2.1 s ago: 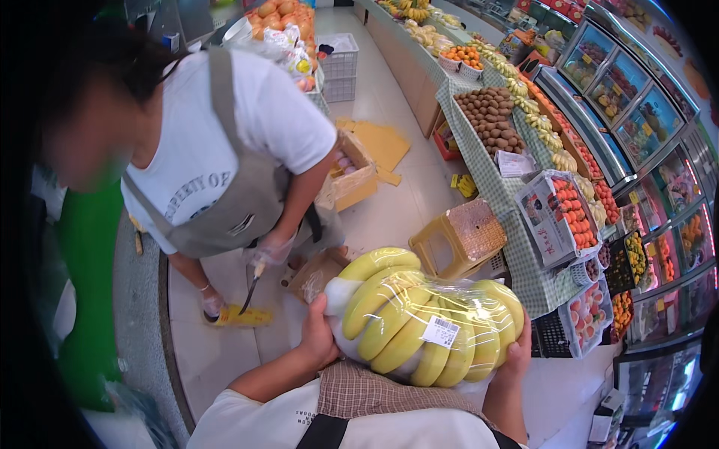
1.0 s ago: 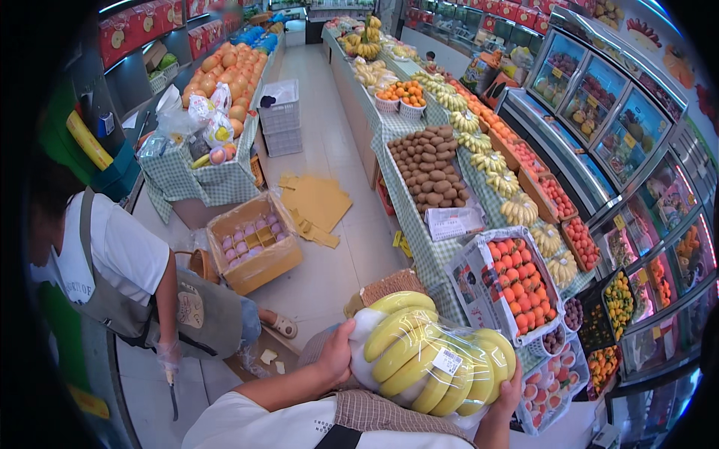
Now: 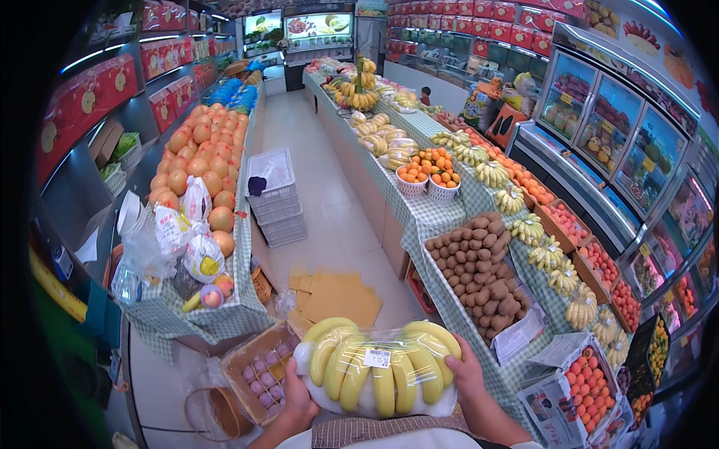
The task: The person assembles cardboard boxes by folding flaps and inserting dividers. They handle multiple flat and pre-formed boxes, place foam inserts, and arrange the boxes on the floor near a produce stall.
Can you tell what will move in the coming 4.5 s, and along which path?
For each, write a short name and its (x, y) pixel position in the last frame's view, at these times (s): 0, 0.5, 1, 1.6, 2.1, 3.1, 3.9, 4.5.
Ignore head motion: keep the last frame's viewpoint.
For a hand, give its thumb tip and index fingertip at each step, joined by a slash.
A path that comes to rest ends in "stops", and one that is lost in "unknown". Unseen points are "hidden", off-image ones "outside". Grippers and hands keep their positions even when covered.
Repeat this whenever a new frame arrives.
plastic-wrapped banana bunch: (377, 368) (409, 260) (394, 191) (335, 138) (381, 113) (416, 122) stops
left hand: (288, 357)/(314, 346) (340, 256)/(356, 255) (341, 203)/(352, 203) (299, 141)/(308, 142) (362, 104)/(364, 107) (403, 114)/(405, 116) (360, 127)/(363, 130) (356, 164)/(361, 170)
right hand: (445, 357)/(447, 333) (465, 255)/(464, 244) (433, 173)/(430, 173) (363, 133)/(364, 137) (403, 121)/(406, 124) (430, 126)/(437, 130) (357, 143)/(359, 145) (295, 216)/(294, 220)

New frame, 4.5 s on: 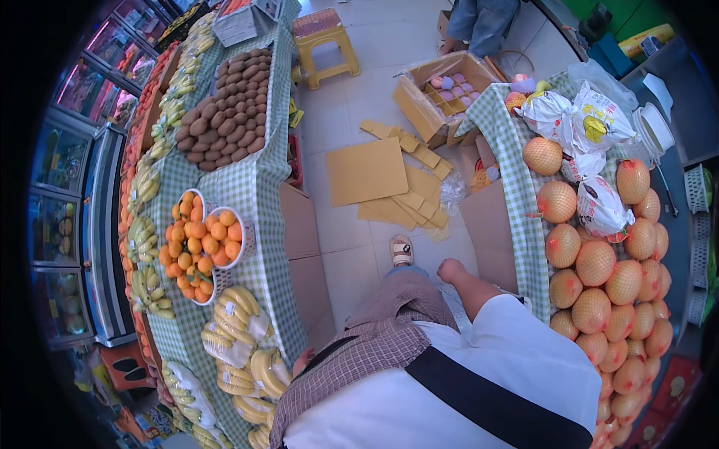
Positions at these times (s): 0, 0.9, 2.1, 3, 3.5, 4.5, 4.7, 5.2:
large flat cardboard sheet: (366, 171) (366, 171) (405, 152) (338, 202) (317, 199) (329, 217) (302, 223) (292, 217)
flattened cardboard divider bundled with sheets: (413, 205) (413, 205) (413, 205) (393, 187) (388, 186) (367, 184) (344, 187) (337, 195)
flattened cardboard divider strip: (408, 146) (408, 146) (408, 146) (408, 146) (408, 146) (408, 146) (393, 136) (392, 152)
left hand: (318, 355)/(311, 347) (353, 197)/(354, 198) (391, 200)/(376, 181) (323, 194)/(319, 195) (309, 190)/(305, 191) (322, 204)/(330, 204) (307, 215)/(315, 214) (304, 210)/(312, 208)
right hand: (438, 271)/(440, 269) (456, 216)/(458, 217) (433, 153)/(433, 153) (410, 206)/(413, 201) (406, 194)/(408, 188) (394, 149)/(396, 133) (416, 155)/(423, 143) (422, 173)/(425, 169)

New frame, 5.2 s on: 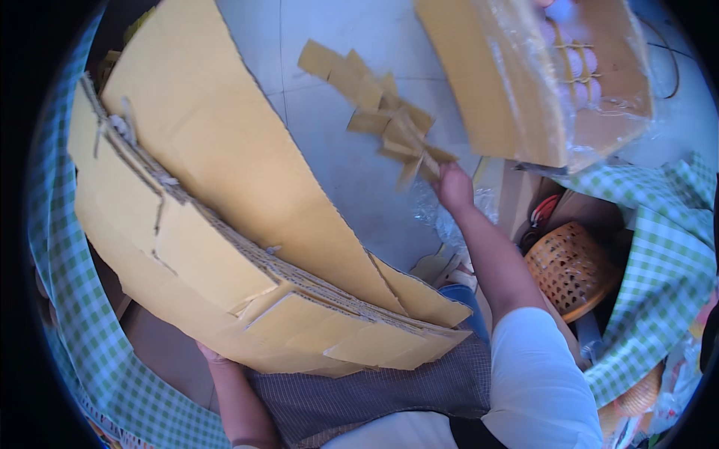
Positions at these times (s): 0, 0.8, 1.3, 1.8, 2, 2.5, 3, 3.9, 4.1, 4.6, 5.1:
large flat cardboard sheet: (185, 294) (154, 351) hidden hidden hidden hidden hidden hidden hidden hidden hidden
flattened cardboard divider bundled with sheets: (247, 247) (271, 101) hidden hidden hidden hidden hidden hidden hidden hidden hidden
left hand: (195, 325)/(208, 304) (163, 396)/(161, 367) unknown

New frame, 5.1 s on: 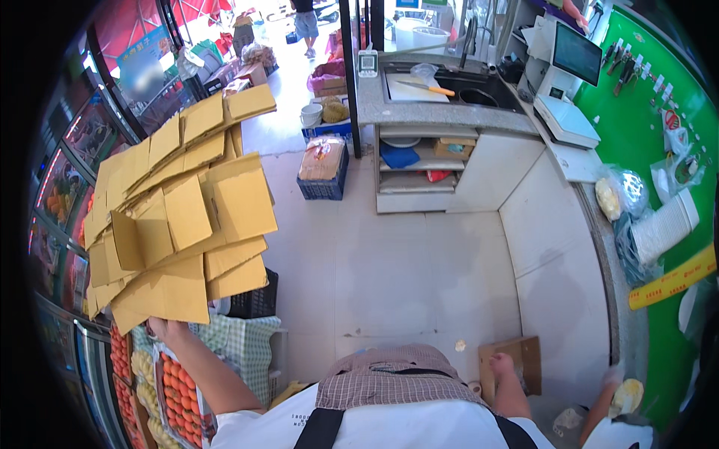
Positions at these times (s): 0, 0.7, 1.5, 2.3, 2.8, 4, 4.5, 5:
large flat cardboard sheet: (163, 286) (167, 239) (147, 151) (162, 108) (187, 73) (242, 42) (282, 32) (315, 21)
flattened cardboard divider bundled with sheets: (174, 146) (150, 169) (145, 128) (164, 94) (199, 56) (273, 26) (315, 20) (345, 14)
flattened cardboard divider strip: (174, 222) (164, 222) (150, 163) (165, 116) (193, 78) (251, 45) (294, 35) (327, 25)
left hand: (146, 299)/(149, 284) (154, 285)/(153, 274) (133, 192)/(135, 185) (151, 130)/(153, 126) (182, 83)/(182, 83) (238, 41)/(241, 40) (280, 23)/(286, 23) (315, 13)/(320, 14)
right hand: (490, 359)/(492, 358) (379, 190)/(377, 187) (346, 173)/(349, 174) (277, 111)/(281, 112) (305, 131)/(310, 134) (297, 82)/(300, 84) (308, 20)/(308, 24) (325, 16)/(327, 18)

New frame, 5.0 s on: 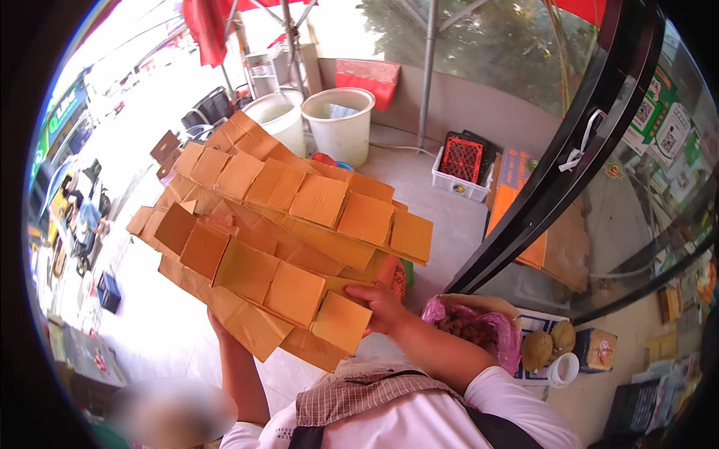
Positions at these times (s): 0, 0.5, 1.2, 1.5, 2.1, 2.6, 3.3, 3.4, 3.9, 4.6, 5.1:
large flat cardboard sheet: (245, 314) (269, 208) (468, 135) (522, 147) (511, 199) (511, 199) hidden hidden hidden hidden hidden
flattened cardboard divider bundled with sheets: (298, 193) (362, 131) (515, 120) (557, 138) (518, 180) (518, 180) (518, 180) (518, 180) (518, 180) hidden hidden
flattened cardboard divider strip: (258, 275) (298, 175) (486, 128) (542, 142) (512, 194) (512, 194) (512, 194) (512, 194) (512, 194) hidden hidden
left hand: (212, 293)/(227, 276) (249, 191)/(269, 183) (278, 216)/(287, 218) (275, 229)/(280, 235) (286, 214)/(289, 215) (241, 310)/(247, 310) outside outside (221, 419)/(223, 419) (158, 391)/(160, 391) (128, 295)/(130, 296)
right hand: (350, 285)/(337, 277) (371, 211)/(368, 202) (511, 166)/(510, 160) (553, 188)/(551, 185) (400, 272)/(397, 271) (452, 267)/(451, 268) (304, 339)/(302, 336) (303, 330)/(302, 326) (276, 289)/(278, 287) (196, 272)/(200, 270) (189, 234)/(194, 232)

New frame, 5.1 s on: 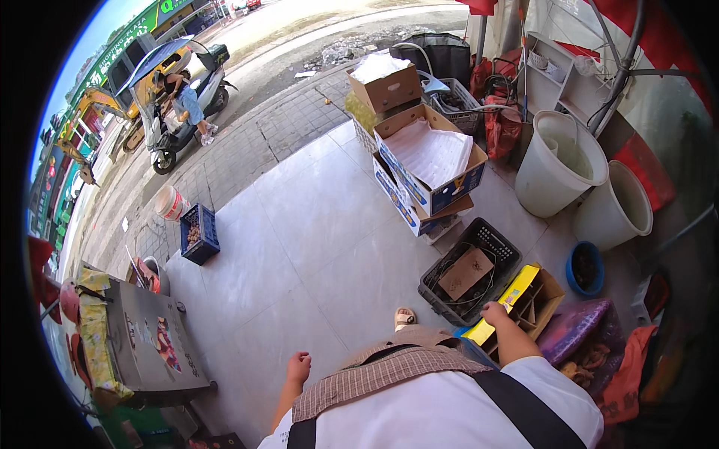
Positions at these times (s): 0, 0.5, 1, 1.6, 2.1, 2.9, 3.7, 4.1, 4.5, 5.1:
white foam sheet: (429, 153) (429, 153) (429, 153) (469, 141) (486, 266) (510, 188) hidden hidden hidden hidden
blue printed cardboard banana box: (429, 165) (429, 165) (429, 165) (429, 165) (426, 165) (425, 116) (455, 152) (438, 131) (370, 113) (320, 125)
left hand: (305, 356)/(304, 354) (269, 320)/(270, 322) (297, 187)/(299, 188) (415, 192)/(413, 192) (428, 210)/(422, 206) (367, 80)/(377, 84) (401, 123)/(401, 112) (380, 128)/(388, 116) (335, 137)/(331, 136) (292, 153)/(289, 159)
right hand: (480, 313)/(484, 308) (442, 198)/(455, 193) (464, 169)/(478, 174) (487, 170)/(490, 169) (495, 308)/(500, 315) (467, 142)/(465, 139) (417, 145)/(425, 150) (387, 132)/(400, 132) (336, 143)/(348, 137) (343, 135)/(346, 134)

